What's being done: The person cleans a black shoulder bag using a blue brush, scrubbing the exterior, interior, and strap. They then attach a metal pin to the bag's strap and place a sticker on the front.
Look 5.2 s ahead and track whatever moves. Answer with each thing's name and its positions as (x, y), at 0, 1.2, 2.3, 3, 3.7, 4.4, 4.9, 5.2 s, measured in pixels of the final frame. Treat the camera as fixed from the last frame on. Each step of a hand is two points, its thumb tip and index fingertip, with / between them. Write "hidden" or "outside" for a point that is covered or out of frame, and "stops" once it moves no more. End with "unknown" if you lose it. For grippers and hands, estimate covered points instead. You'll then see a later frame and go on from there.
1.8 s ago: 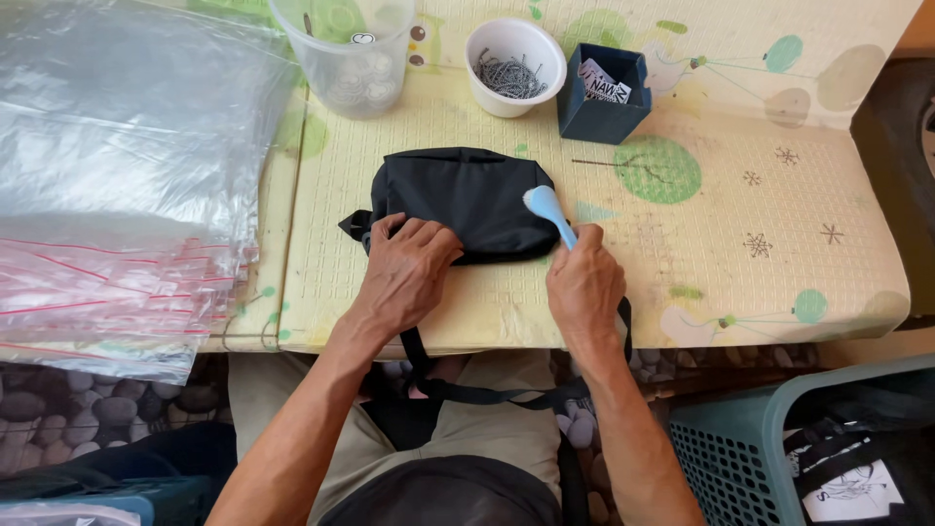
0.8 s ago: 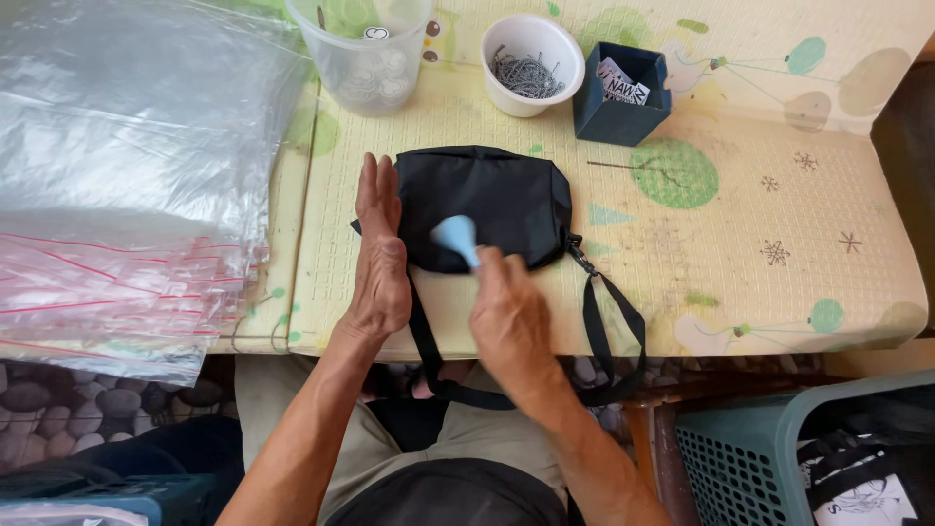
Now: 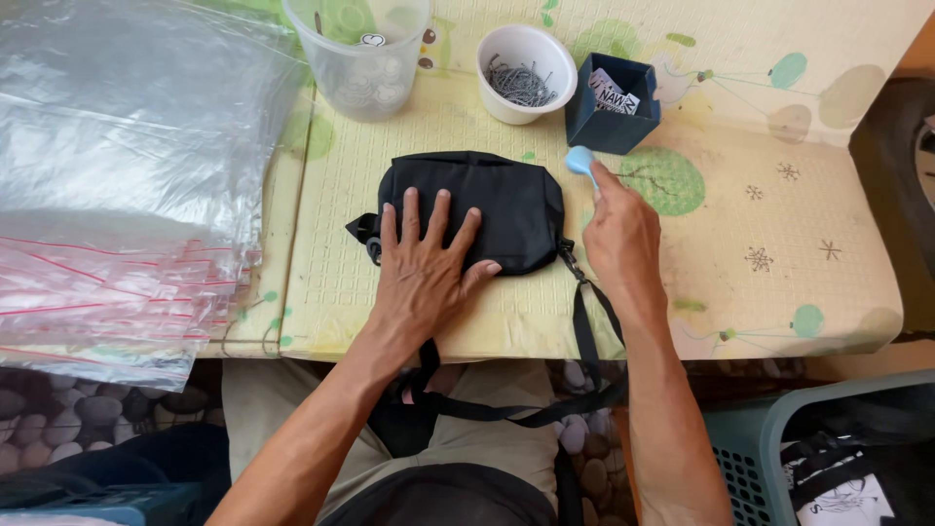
black shoulder bag: (470, 212) (473, 214) (466, 219) (464, 220) (470, 220) (477, 217) (481, 222) (491, 222)
blue brush: (592, 177) (610, 220) (436, 158) (491, 156) (443, 260) (619, 296) (602, 299) (583, 264)
left hand: (500, 267)/(476, 212) (555, 255)/(521, 196) (523, 284)/(482, 216) (523, 282)/(478, 220) (311, 278)/(313, 187) (467, 269)/(455, 217) (472, 230)/(442, 242) (482, 214)/(473, 232)
right hand: (602, 200)/(588, 164) (622, 235)/(606, 219) (441, 157)/(444, 157) (492, 163)/(498, 169) (454, 276)/(433, 254) (629, 331)/(630, 288) (608, 333)/(612, 299) (599, 286)/(583, 259)

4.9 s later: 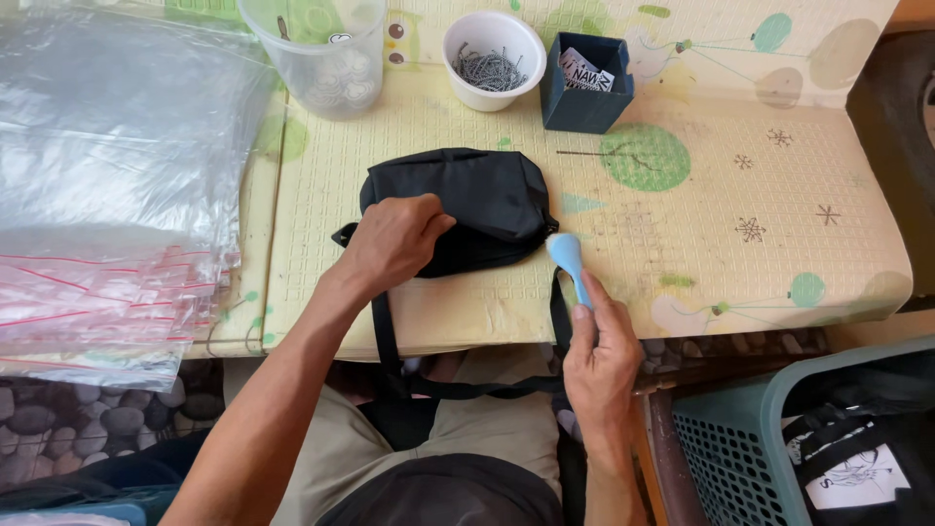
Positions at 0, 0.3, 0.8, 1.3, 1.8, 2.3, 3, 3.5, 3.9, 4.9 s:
blue brush: (576, 276) (557, 243) (541, 250) (461, 287) (510, 274) (598, 299) (689, 379) (746, 380) (788, 387) (547, 235)
left hand: (446, 217)/(417, 231) (456, 201)/(449, 219) (446, 196)/(442, 220) (443, 192)/(442, 215) (442, 194)/(441, 217) (456, 197)/(445, 216) (659, 357)/(632, 334) (677, 344)/(691, 341) (680, 443)/(758, 390) (462, 208)/(468, 218)
right hand: (583, 310)/(586, 275) (574, 263)/(557, 238) (550, 277)/(545, 242) (480, 315)/(457, 286) (530, 299)/(510, 269) (612, 321)/(600, 291) (698, 415)/(694, 374) (741, 421)/(753, 383) (776, 430)/(795, 389) (537, 264)/(556, 225)

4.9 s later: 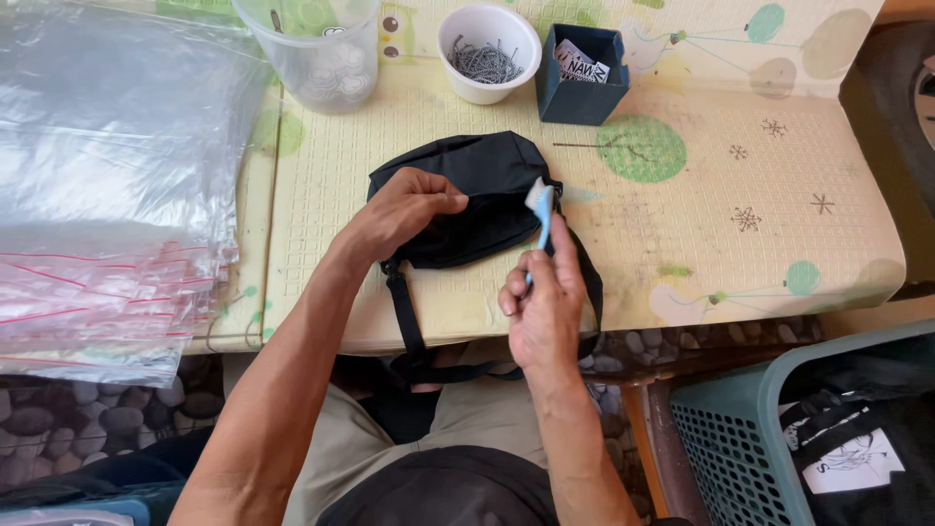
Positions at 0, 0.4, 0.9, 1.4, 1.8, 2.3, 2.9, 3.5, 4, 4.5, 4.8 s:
blue brush: (544, 225) (543, 221) (528, 222) (527, 226) (502, 234) (494, 279) (444, 270) (474, 188) (534, 196) (586, 217) (482, 217)
left hand: (458, 200)/(465, 210) (457, 191)/(461, 201) (444, 177)/(446, 186) (444, 181)/(448, 187) (443, 181)/(447, 188) (434, 171)/(436, 182) (427, 161)/(428, 173) (428, 159)/(423, 175) (434, 164)/(426, 180) (439, 175)/(435, 193) (488, 258)/(470, 253)
right hand: (534, 255)/(552, 215) (540, 247)/(551, 210) (538, 249)/(528, 213) (538, 250)/(529, 213) (519, 259)/(500, 230) (528, 305)/(493, 278) (468, 299)/(444, 270) (499, 211)/(479, 185) (553, 221)/(540, 196) (605, 240)/(592, 214) (499, 243)/(485, 211)

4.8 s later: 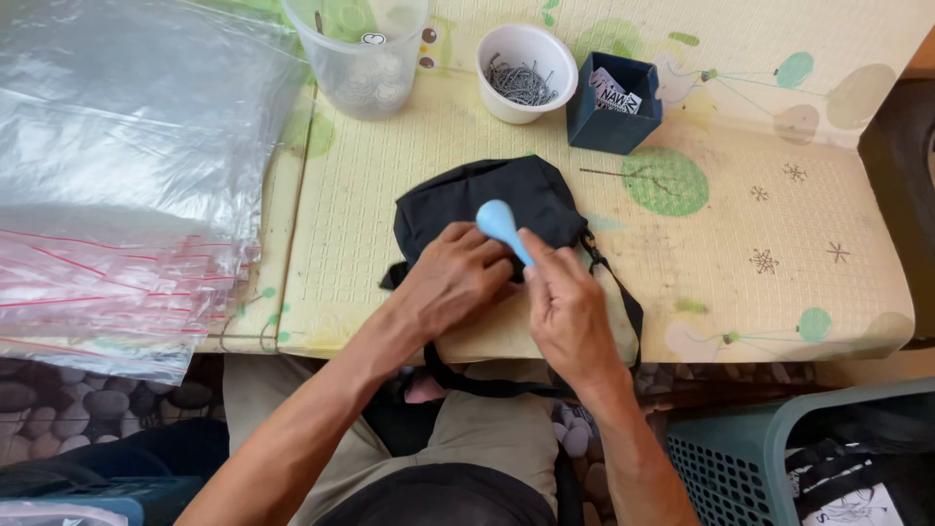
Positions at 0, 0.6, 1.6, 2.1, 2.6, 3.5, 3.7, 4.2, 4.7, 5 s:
black shoulder bag: (486, 219) (485, 232) (488, 242) (493, 172) (520, 241) (502, 248) stops
blue brush: (514, 241) (513, 186) (671, 278) (587, 239) (654, 269) (473, 322) (526, 342) (536, 316) (542, 274) (468, 292)
left hand: (513, 281)/(495, 274) (471, 303)/(428, 235) (490, 300)/(435, 235) (422, 151)/(415, 120) (468, 318)/(490, 307) (439, 326)/(414, 209) (450, 315)/(451, 247) (456, 301)/(469, 255) (462, 300)/(421, 190) (464, 304)/(416, 189)
right hand: (529, 269)/(518, 235) (514, 211)/(506, 176) (672, 309)/(680, 274) (597, 265)/(589, 235) (663, 287)/(655, 257) (495, 353)/(472, 306) (545, 375)/(527, 326) (549, 349)/(544, 303) (552, 307)/(538, 274) (490, 317)/(464, 286)

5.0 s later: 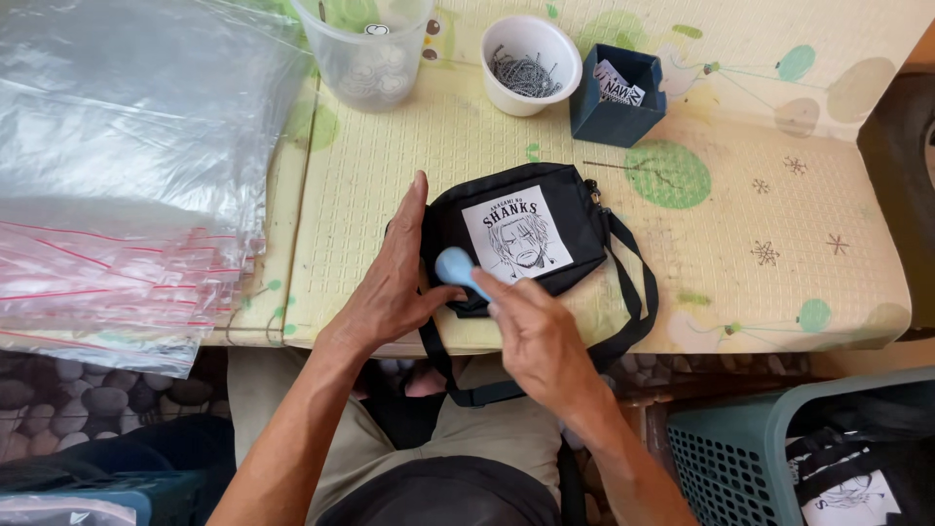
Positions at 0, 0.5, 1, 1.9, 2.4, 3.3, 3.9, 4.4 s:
black shoulder bag: (513, 237) (510, 238) (510, 243) (514, 238) (511, 237) (521, 236) (527, 237) (533, 240)
blue brush: (476, 283) (469, 230) (541, 196) (537, 249) (571, 244) (660, 327) (642, 302) (675, 284)
left hand: (472, 296)/(425, 181) (471, 297)/(418, 180) (470, 296)/(421, 179) (477, 291)/(475, 239) (474, 289)/(469, 248) (564, 266)/(552, 249) (530, 253)/(519, 247) (506, 240)/(509, 242)
right hand: (498, 309)/(472, 277) (486, 256)/(464, 231) (551, 226)/(537, 190) (559, 281)/(532, 247) (583, 268)/(562, 238) (676, 362)/(659, 324) (645, 329)/(645, 291) (675, 311)/(678, 274)

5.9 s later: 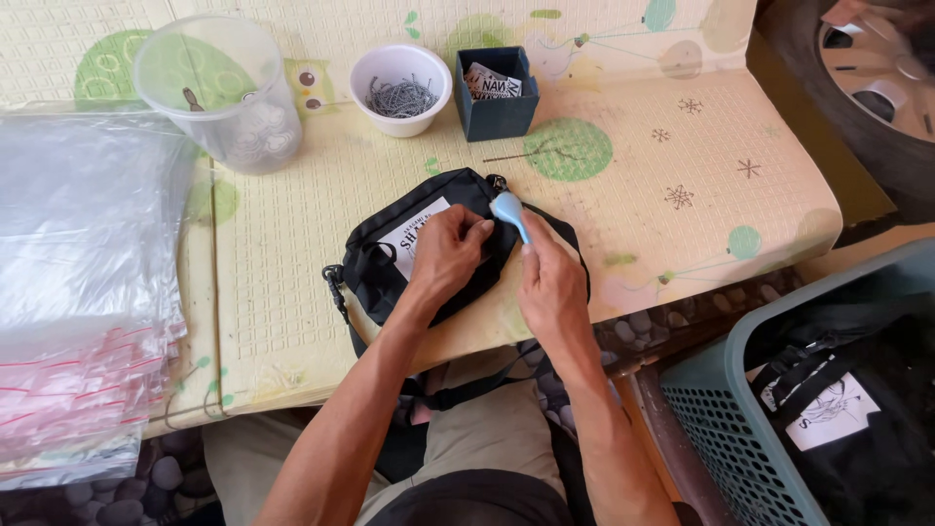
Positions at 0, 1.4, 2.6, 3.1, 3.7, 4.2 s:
black shoulder bag: (428, 248) (431, 247) (429, 245) (394, 251) stops
blue brush: (520, 226) (512, 356) (433, 326) (603, 283) (482, 195) (534, 269)
left hand: (489, 224)/(489, 229) (400, 328)/(406, 314) (393, 294)/(390, 303) (342, 295)/(332, 306) (450, 307)/(441, 264) (495, 292)/(443, 264)
right hand: (532, 245)/(521, 210) (525, 386)/(517, 346) (457, 355)/(435, 320) (612, 314)/(611, 278) (498, 207)/(479, 181) (554, 294)/(530, 259)

